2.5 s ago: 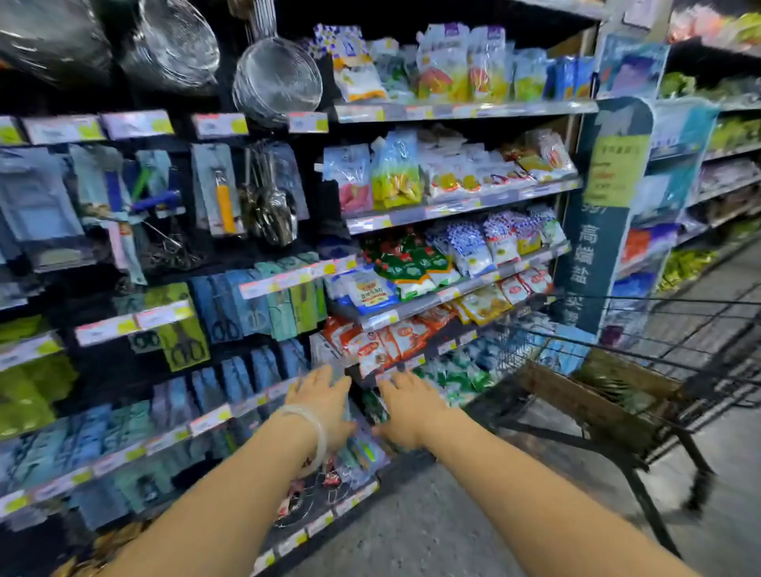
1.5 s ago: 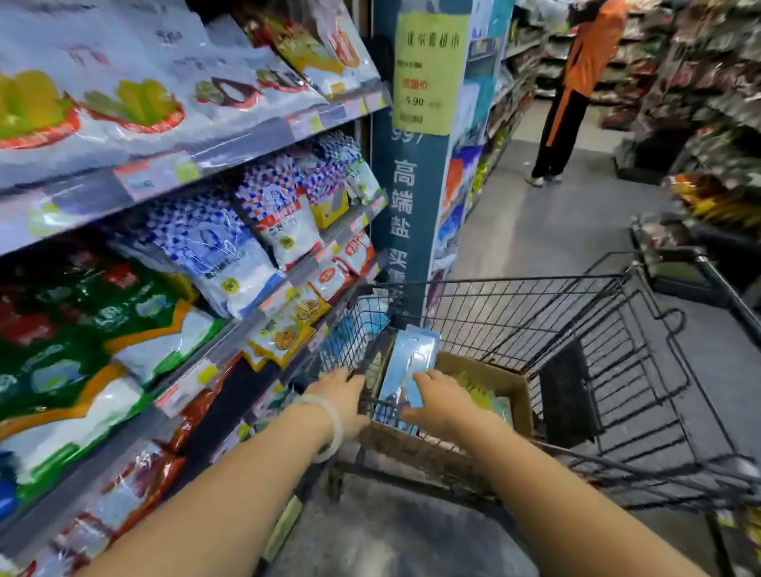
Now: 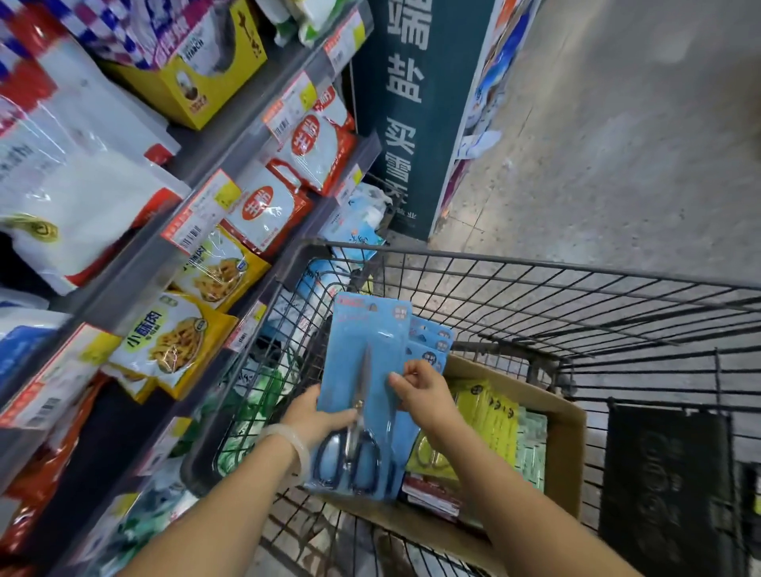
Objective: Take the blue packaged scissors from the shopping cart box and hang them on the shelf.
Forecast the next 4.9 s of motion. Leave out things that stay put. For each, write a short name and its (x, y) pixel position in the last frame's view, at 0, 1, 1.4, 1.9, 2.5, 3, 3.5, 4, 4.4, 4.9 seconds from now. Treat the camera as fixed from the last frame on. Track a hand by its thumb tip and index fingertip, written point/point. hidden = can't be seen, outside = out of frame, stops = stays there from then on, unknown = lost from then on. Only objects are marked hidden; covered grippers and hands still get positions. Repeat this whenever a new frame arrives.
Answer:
blue packaged scissors: (360, 399) (331, 417) (271, 422) outside hidden hidden hidden hidden hidden hidden
blue packaged scissors: (416, 387) (404, 394) (381, 341) outside hidden hidden hidden hidden hidden hidden
left hand: (355, 417)/(342, 394) (316, 416)/(313, 414) (250, 425)/(251, 416) outside unknown
right hand: (389, 373)/(397, 378) (396, 405)/(399, 401) (398, 332)/(394, 332) outside unknown

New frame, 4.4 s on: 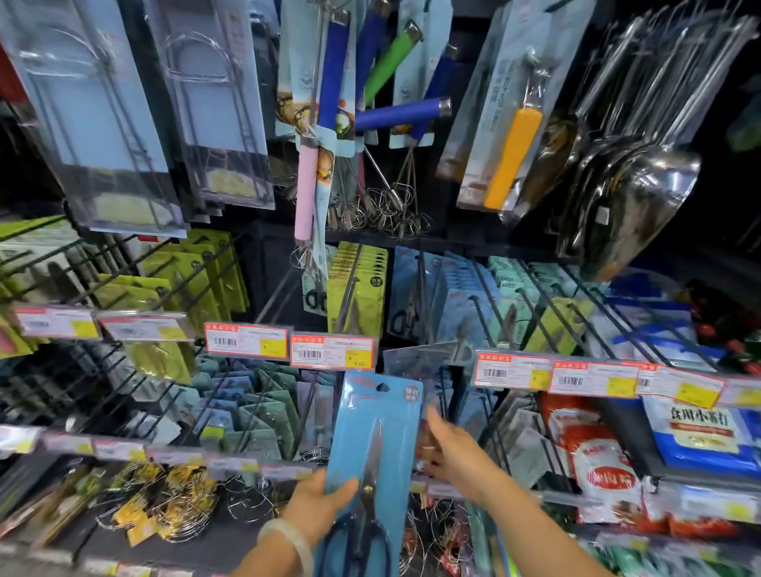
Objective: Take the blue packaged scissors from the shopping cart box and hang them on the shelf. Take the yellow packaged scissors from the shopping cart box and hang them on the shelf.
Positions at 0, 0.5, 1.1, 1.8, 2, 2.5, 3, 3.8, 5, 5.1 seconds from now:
blue packaged scissors: (371, 476) (421, 439) (417, 418) (443, 386) stops
left hand: (352, 485)/(351, 474) (404, 439)/(404, 438) (403, 417)/(400, 428) (582, 505)/(566, 452) outside outside outside outside outside outside
right hand: (422, 402)/(407, 427) (429, 422)/(428, 409) (426, 406)/(435, 405) (601, 531)/(620, 532) outside outside outside outside outside outside

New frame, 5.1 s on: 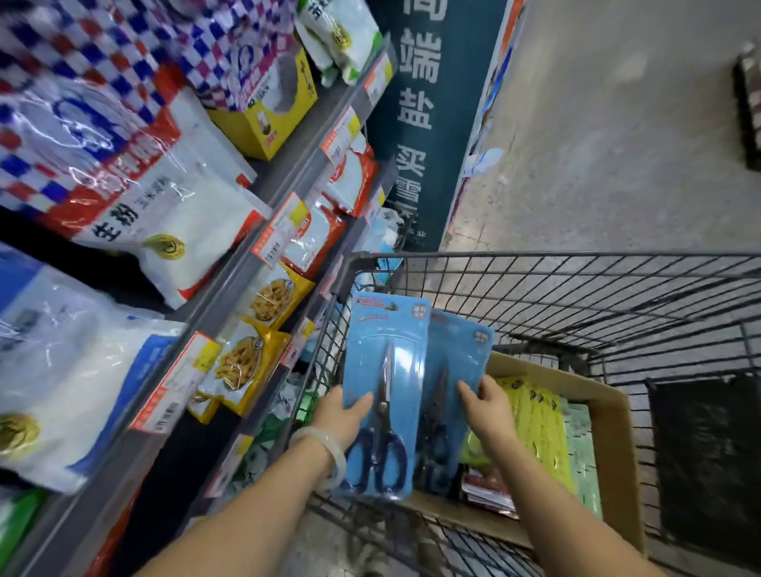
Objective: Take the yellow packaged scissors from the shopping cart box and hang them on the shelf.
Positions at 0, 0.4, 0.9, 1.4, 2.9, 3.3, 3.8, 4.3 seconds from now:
blue packaged scissors: (386, 395) (364, 405) outside hidden hidden hidden hidden hidden
blue packaged scissors: (449, 401) (446, 397) outside hidden hidden hidden hidden hidden
left hand: (368, 393)/(363, 391) (339, 409)/(335, 400) outside unknown
right hand: (458, 383)/(457, 379) (454, 337)/(451, 351) outside unknown

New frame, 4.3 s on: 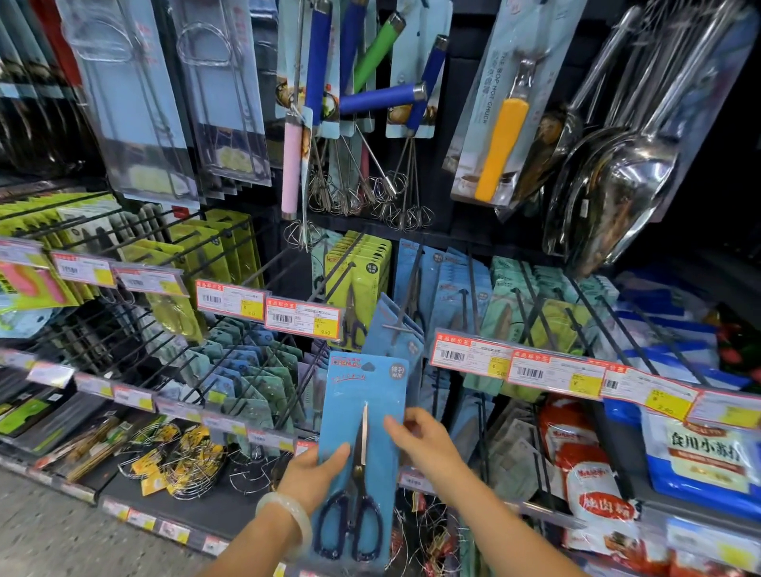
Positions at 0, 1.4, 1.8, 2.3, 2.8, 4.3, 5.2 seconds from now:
blue packaged scissors: (363, 458) (391, 376) stops
left hand: (348, 451)/(352, 452) (451, 475)/(432, 444) outside outside outside outside outside
right hand: (381, 422)/(385, 424) (480, 467)/(502, 453) outside unknown

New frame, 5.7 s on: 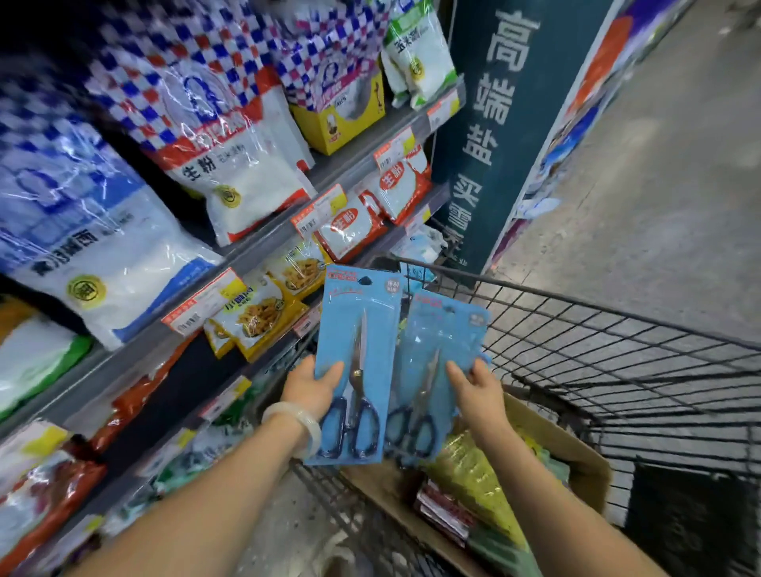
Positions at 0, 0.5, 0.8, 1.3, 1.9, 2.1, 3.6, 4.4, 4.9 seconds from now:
blue packaged scissors: (357, 366) (95, 507) outside hidden hidden hidden hidden hidden hidden
blue packaged scissors: (433, 377) (232, 448) outside hidden hidden hidden hidden hidden hidden
left hand: (340, 359)/(340, 363) (95, 477)/(108, 476) outside unknown
right hand: (447, 366)/(444, 370) (268, 382)/(258, 398) outside unknown

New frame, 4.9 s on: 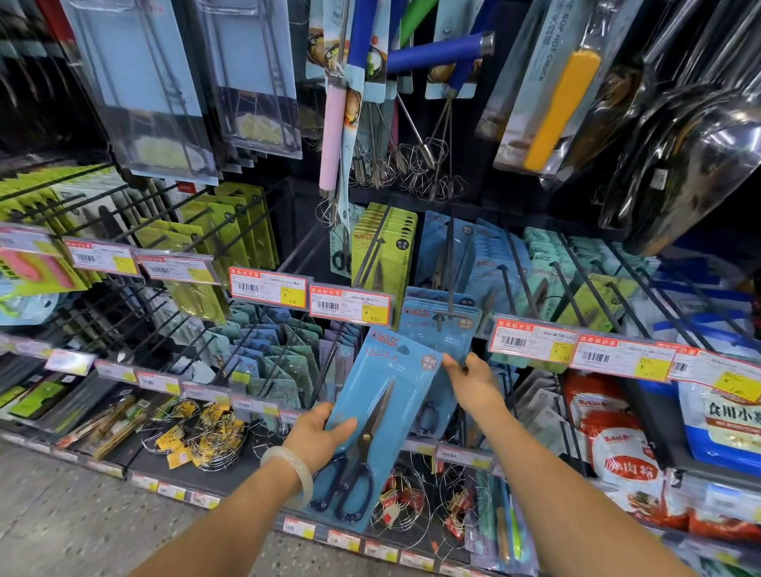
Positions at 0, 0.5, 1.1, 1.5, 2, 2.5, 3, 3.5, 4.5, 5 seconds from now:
blue packaged scissors: (375, 428) (391, 422) (425, 402) (426, 403) (429, 358) (425, 367) hidden hidden hidden hidden
blue packaged scissors: (442, 369) (444, 337) hidden hidden hidden hidden hidden hidden hidden hidden
left hand: (355, 419)/(354, 416) (370, 415)/(371, 410) (407, 395)/(405, 391) (412, 389)/(405, 396) (407, 392)/(387, 397) (643, 549)/(655, 484) outside outside outside outside
right hand: (443, 351)/(452, 367) (449, 362)/(431, 383) (449, 377)/(454, 379) (449, 367)/(456, 375) (461, 371)/(485, 372) (672, 556)/(706, 525) outside outside outside outside

